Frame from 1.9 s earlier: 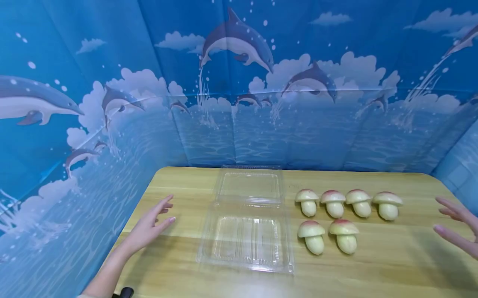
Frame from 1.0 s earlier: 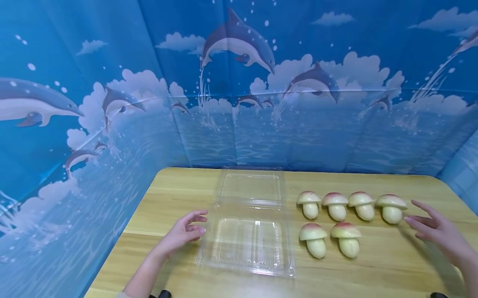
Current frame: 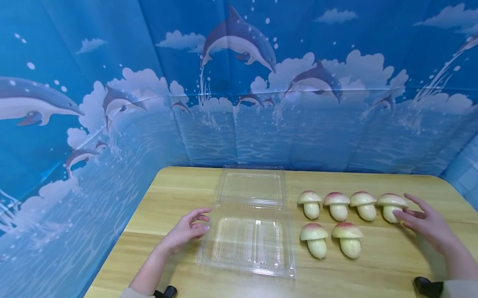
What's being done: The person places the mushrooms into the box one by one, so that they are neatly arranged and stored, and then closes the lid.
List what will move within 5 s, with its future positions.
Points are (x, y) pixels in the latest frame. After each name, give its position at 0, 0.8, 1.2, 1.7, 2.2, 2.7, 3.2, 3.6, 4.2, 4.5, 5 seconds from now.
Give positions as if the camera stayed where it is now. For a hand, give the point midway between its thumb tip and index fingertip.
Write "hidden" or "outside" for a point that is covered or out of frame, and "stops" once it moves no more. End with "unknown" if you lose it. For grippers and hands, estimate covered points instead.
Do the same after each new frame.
cream mushroom with pink-topped cap: (392, 207) (390, 205) (393, 206) (403, 209) (406, 209) (391, 212) (375, 215) (360, 215) (330, 219) (310, 223) (285, 225)
right hand: (407, 201) (404, 199) (406, 200) (418, 203) (422, 206) (405, 208) (389, 209) (374, 208) (342, 211) (322, 216) (296, 217)

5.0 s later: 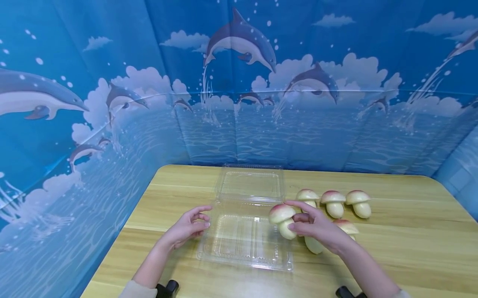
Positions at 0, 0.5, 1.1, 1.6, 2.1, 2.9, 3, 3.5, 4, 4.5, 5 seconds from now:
cream mushroom with pink-topped cap: (284, 220) (262, 222) (242, 226) (235, 227) (229, 225) (227, 219) stops
right hand: (295, 213) (272, 216) (251, 221) (243, 223) (237, 220) (235, 215) (235, 215) (235, 214) (236, 214) (239, 212) (247, 213)

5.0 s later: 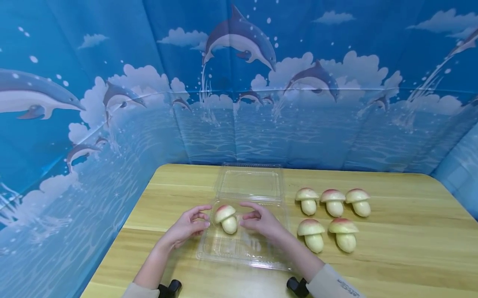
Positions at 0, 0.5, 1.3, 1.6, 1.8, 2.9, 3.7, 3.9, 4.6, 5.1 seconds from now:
right hand: (247, 212) (266, 212) (319, 214) (335, 218) (343, 224) (368, 233) (362, 234) (359, 231) (352, 226) (352, 225)

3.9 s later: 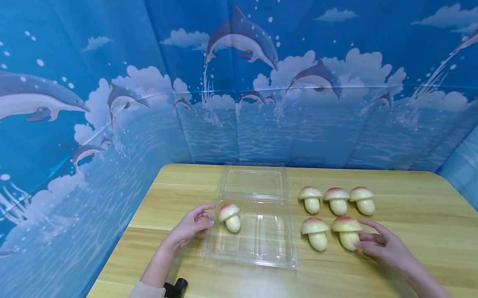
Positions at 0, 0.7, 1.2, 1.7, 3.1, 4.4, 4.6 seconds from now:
cream mushroom with pink-topped cap: (347, 232) (345, 231) (345, 231) (347, 231) (316, 211) (262, 216) (258, 218)
right hand: (363, 229) (356, 225) (356, 224) (357, 225) (328, 205) (273, 211) (268, 212)

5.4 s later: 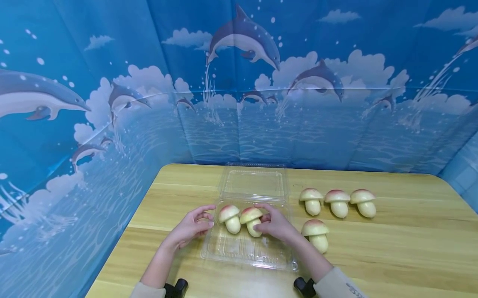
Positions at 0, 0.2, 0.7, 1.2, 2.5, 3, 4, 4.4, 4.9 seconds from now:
right hand: (262, 216) (261, 217) (260, 217) (261, 217) (264, 219) (270, 219) (302, 219) (324, 219) (336, 224)

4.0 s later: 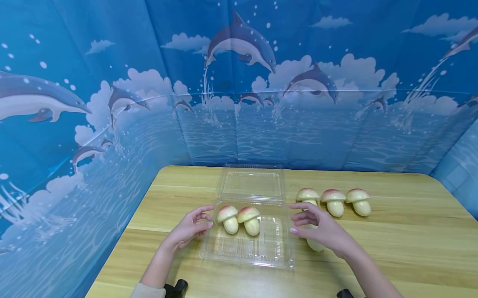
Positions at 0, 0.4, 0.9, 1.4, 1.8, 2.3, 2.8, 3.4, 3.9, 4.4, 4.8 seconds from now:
cream mushroom with pink-topped cap: (313, 234) (313, 234) (313, 234) (313, 234) (313, 234) (313, 234) (311, 232) (309, 232) (308, 227) (302, 219) (290, 216)
right hand: (299, 217) (320, 217) (332, 222) (335, 226) (332, 230) (326, 229) (320, 227) (319, 226) (319, 220) (314, 213) (301, 211)

